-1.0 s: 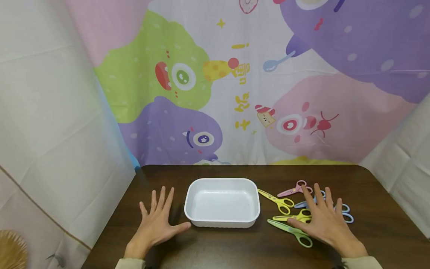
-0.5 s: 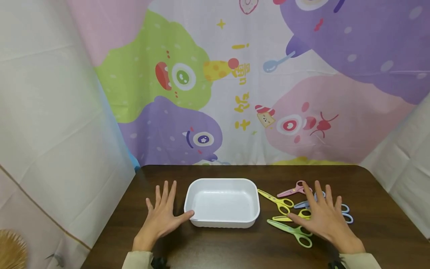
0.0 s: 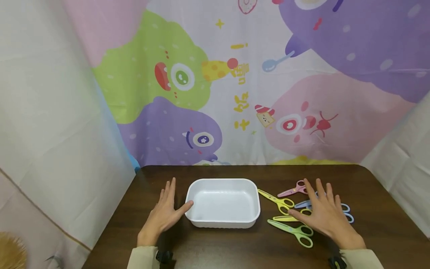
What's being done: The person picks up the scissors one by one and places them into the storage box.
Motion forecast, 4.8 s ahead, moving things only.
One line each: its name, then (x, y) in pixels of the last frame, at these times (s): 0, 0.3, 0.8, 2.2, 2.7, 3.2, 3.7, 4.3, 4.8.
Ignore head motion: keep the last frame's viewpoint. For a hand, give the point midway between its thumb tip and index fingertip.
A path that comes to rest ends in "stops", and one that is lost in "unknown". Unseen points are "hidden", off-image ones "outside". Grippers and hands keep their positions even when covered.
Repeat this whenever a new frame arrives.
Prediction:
left hand: (182, 186) (182, 185) (186, 186) (189, 194) (187, 200) stops
right hand: (291, 190) (294, 188) (302, 185) (301, 181) (298, 179) (299, 178) (299, 175) (297, 176) (295, 179)

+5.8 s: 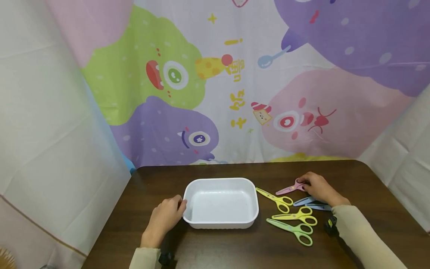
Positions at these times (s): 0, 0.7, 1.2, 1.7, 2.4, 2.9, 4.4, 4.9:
pink scissors: (293, 188) (291, 187) (293, 185) (292, 180) (289, 177) (283, 175) (265, 173) (258, 173)
right hand: (293, 181) (293, 183) (299, 183) (297, 179) (293, 176) (289, 174) (270, 172) (264, 171)

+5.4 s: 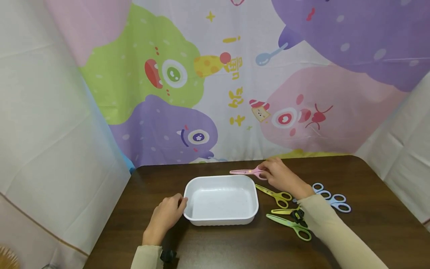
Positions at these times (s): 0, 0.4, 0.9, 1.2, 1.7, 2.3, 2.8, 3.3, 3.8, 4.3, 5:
pink scissors: (250, 172) (246, 173) (240, 176) (237, 177) (232, 179) (227, 183) (224, 186) (221, 187) (215, 189) (213, 190) (210, 190)
right hand: (256, 169) (251, 170) (246, 172) (243, 173) (238, 175) (234, 178) (231, 180) (227, 181) (222, 182) (219, 183) (217, 183)

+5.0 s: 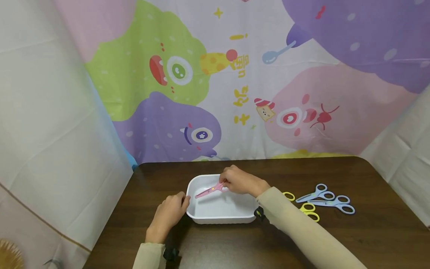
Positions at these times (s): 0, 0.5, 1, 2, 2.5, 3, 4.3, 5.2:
pink scissors: (213, 189) (212, 189) (210, 193) (210, 202) (209, 205) stops
right hand: (220, 182) (219, 182) (216, 185) (215, 190) (214, 193) (215, 196) (214, 194) (215, 185)

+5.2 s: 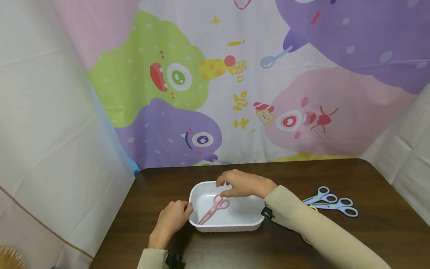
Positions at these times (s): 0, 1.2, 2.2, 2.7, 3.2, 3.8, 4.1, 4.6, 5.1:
right hand: (216, 189) (223, 182) (235, 188) (242, 189) (250, 188) (258, 187) (262, 186) (271, 184) (279, 187)

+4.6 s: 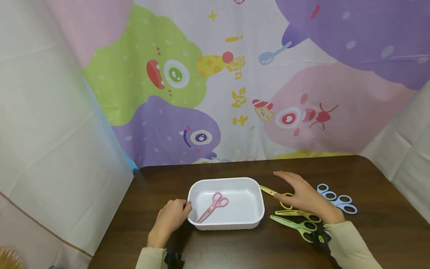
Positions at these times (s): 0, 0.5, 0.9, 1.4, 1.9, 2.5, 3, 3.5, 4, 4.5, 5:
right hand: (269, 182) (278, 185) (280, 187) (280, 189) (281, 190) (280, 192) (279, 193) (279, 197) stops

